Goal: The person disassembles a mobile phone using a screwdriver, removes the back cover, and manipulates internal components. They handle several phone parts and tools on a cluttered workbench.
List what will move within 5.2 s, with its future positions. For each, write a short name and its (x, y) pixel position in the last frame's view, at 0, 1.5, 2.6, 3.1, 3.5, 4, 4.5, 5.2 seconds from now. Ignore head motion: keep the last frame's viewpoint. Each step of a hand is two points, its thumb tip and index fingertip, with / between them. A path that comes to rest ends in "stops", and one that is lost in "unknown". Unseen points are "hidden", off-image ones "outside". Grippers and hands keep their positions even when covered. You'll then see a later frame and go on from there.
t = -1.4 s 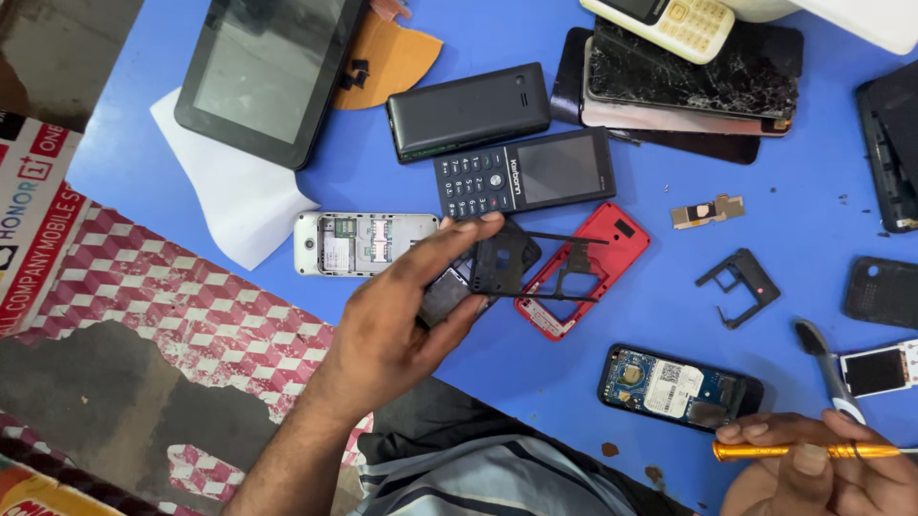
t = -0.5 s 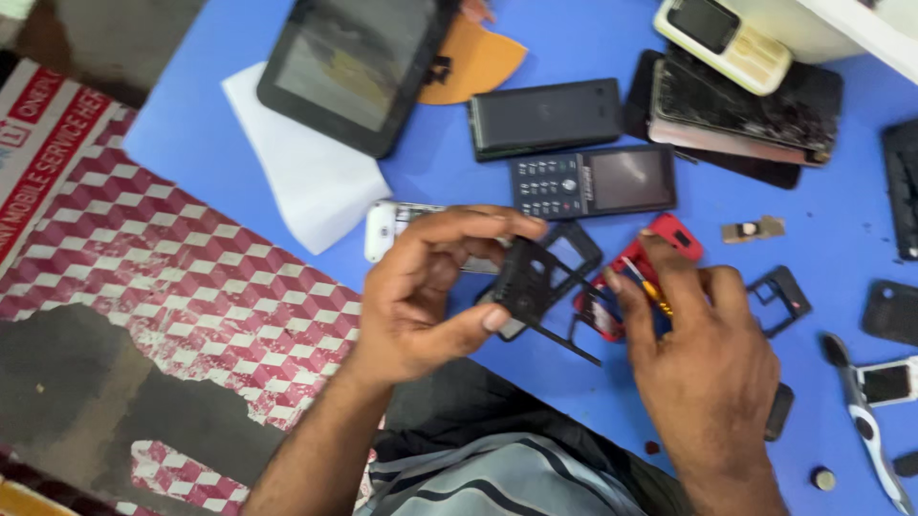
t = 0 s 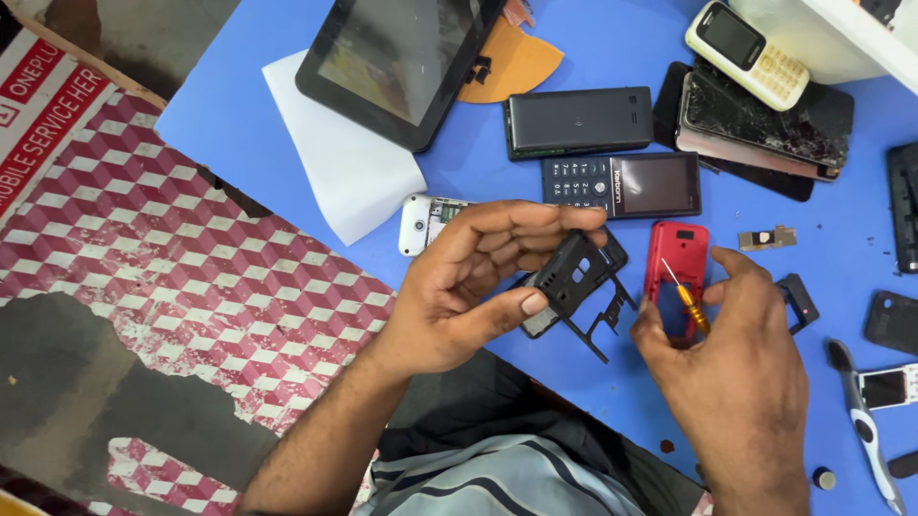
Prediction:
black plastic phone inner frame: (585, 290) (736, 370) (751, 376) (748, 379) (498, 367) (488, 368) (530, 401) outside
red phone housing: (674, 280) (736, 379) (708, 382) (712, 371) (714, 340) (658, 312) (662, 305) (647, 297)
orange precision screwdriver: (691, 307) (778, 384) (773, 386) (761, 392) (775, 377) (701, 344) (704, 370) outside
left hand: (542, 303)/(545, 220) (758, 385)/(738, 285) (767, 329)/(769, 291) (757, 326)/(774, 293) (464, 309)/(471, 287) (452, 317)/(455, 295) (470, 368)/(485, 343) (659, 500)/(674, 484)
right hand: (641, 311)/(725, 248) (748, 431)/(730, 327) (753, 394)/(730, 331) (762, 416)/(718, 336) (730, 355)/(721, 327) (663, 332)/(705, 285) (663, 343)/(714, 292) outside/(748, 469)

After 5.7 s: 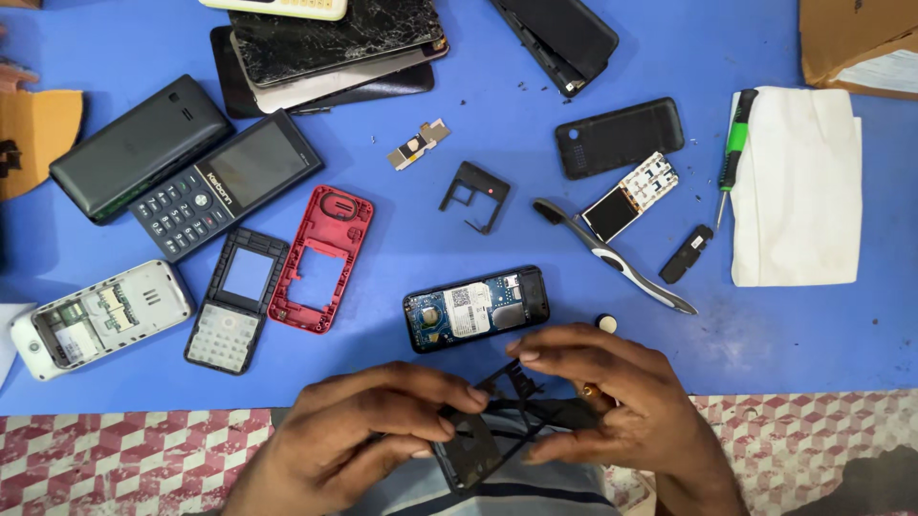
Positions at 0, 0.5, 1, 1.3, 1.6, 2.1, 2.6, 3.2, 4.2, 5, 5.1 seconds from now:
black plastic phone inner frame: (495, 426) (499, 355) (471, 323) (596, 289) (618, 296) (474, 309) (590, 287) (598, 288) (568, 300) stops
orange precision screwdriver: (591, 391) (602, 364) (586, 339) (673, 322) (700, 327) (608, 328) (666, 324) (672, 320) (662, 326) (671, 332) (668, 331)
left hand: (432, 451)/(441, 432) (409, 421)/(389, 312) (421, 400)/(401, 301) (416, 392)/(396, 302) (422, 384)/(403, 302) (427, 388)/(390, 300) (422, 370)/(424, 344) (429, 361)/(419, 341) (436, 369)/(436, 337) (434, 360)/(424, 327) (434, 360)/(426, 329)
right hand: (535, 453)/(532, 352) (528, 385)/(558, 305) (517, 342)/(546, 283) (581, 317)/(621, 276) (634, 324)/(663, 301) (526, 347)/(578, 258) (604, 328)/(651, 280) (610, 319)/(651, 277) (586, 325)/(634, 280) (598, 335)/(648, 275) (597, 333)/(647, 273)

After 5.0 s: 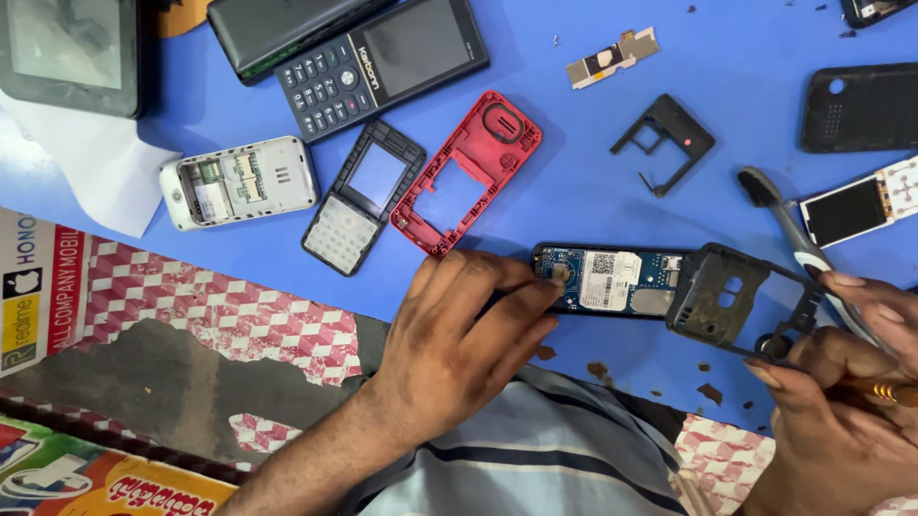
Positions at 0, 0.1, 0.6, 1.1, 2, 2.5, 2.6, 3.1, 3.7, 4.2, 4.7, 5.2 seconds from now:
black plastic phone inner frame: (746, 305) (746, 303) (728, 307) (705, 323) (610, 283) (609, 279) (611, 279) (615, 278) (616, 276) (615, 274) (615, 286) (615, 287)
orange precision screwdriver: (889, 393) (888, 391) (877, 389) (857, 395) (750, 353) (693, 342) (676, 343) (653, 346) (637, 353) (655, 357) (827, 415) (766, 363)
left hand: (549, 327)/(552, 288) (550, 326)/(554, 291) (549, 321)/(542, 302) (540, 319)/(543, 293) (538, 345)/(526, 254) (532, 331)/(539, 264) (530, 328)/(541, 266) (532, 317)/(543, 275) (524, 318)/(531, 279) (541, 311)/(571, 277) (552, 315)/(576, 285) (540, 321)/(579, 291)
right hand: (764, 357)/(880, 305) (767, 355)/(882, 302) (745, 335)/(866, 296) (725, 356)/(836, 296) (650, 332)/(711, 285) (619, 339)/(661, 276) (612, 329)/(642, 279) (616, 312)/(630, 296) (617, 313)/(624, 288) (636, 326)/(631, 288) (773, 344)/(787, 330) (701, 311)/(735, 272)

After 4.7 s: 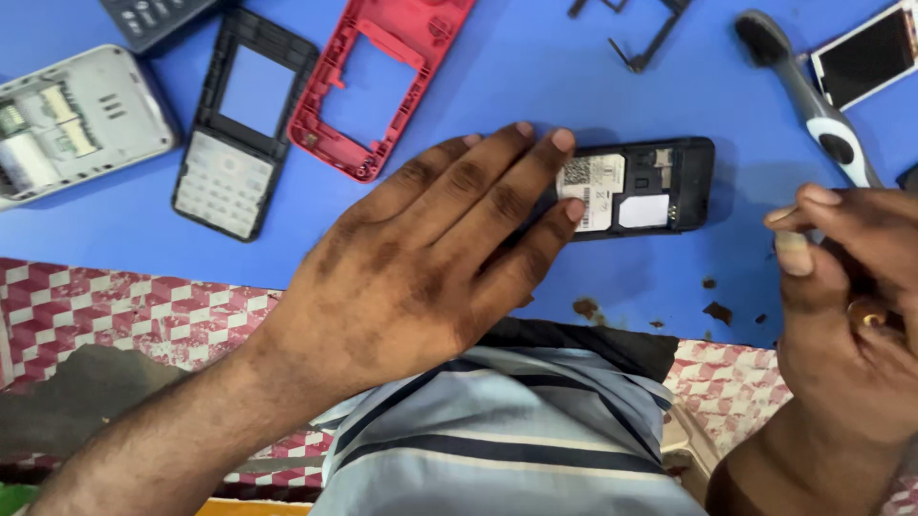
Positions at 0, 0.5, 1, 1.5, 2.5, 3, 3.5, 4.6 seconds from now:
black plastic phone inner frame: (610, 191) (609, 192) (601, 193) (603, 188) (581, 187) (601, 188) (598, 194) (607, 191)
orange precision screwdriver: (869, 317) (802, 264) (769, 225) (787, 213) (822, 236) (745, 251) (734, 265) (741, 235)
left hand: (530, 245)/(557, 198) (516, 255)/(562, 205) (503, 260)/(546, 216) (516, 249)/(541, 197) (520, 239)/(536, 194) (527, 239)/(528, 208) (505, 266)/(530, 211) (516, 297)/(556, 192)
right hand: (795, 244)/(811, 225) (711, 215)/(754, 155) (677, 196)/(714, 131) (698, 191)/(728, 135) (721, 241)/(744, 148) (681, 229)/(696, 161) (699, 238)/(698, 171) (656, 211)/(691, 133)

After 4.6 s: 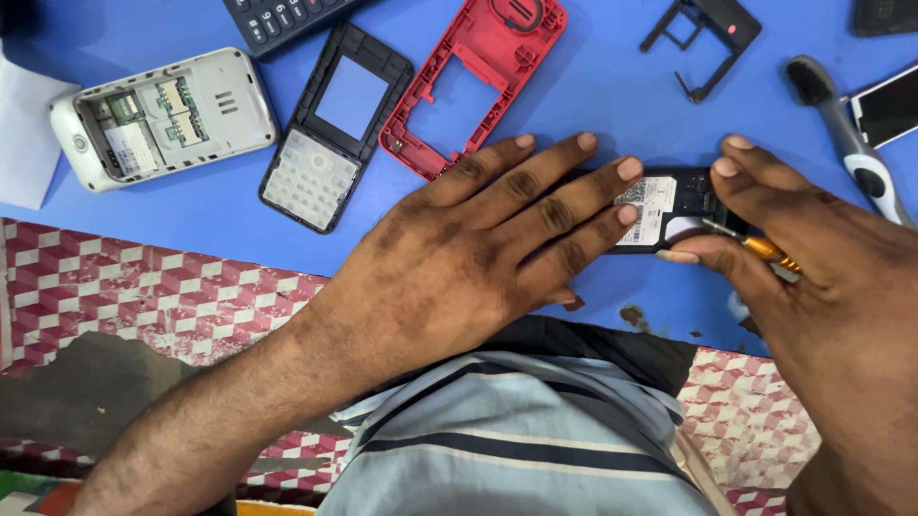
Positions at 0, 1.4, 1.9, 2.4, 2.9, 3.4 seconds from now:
black plastic phone inner frame: (657, 209) (655, 215) (658, 208) (657, 205) (646, 205) (638, 181)
orange precision screwdriver: (769, 252) (850, 380) (901, 349) (863, 356) (770, 316) (789, 291)
left hand: (569, 298)/(619, 206) (567, 262)/(609, 210) (579, 253)/(614, 206) (571, 233)/(609, 148) (564, 231)/(603, 147) (573, 250)/(609, 147)
right hand: (693, 231)/(729, 166) (777, 298)/(798, 280) outside/(894, 339) outside/(890, 355) (718, 273)/(737, 291) (734, 253)/(779, 245)

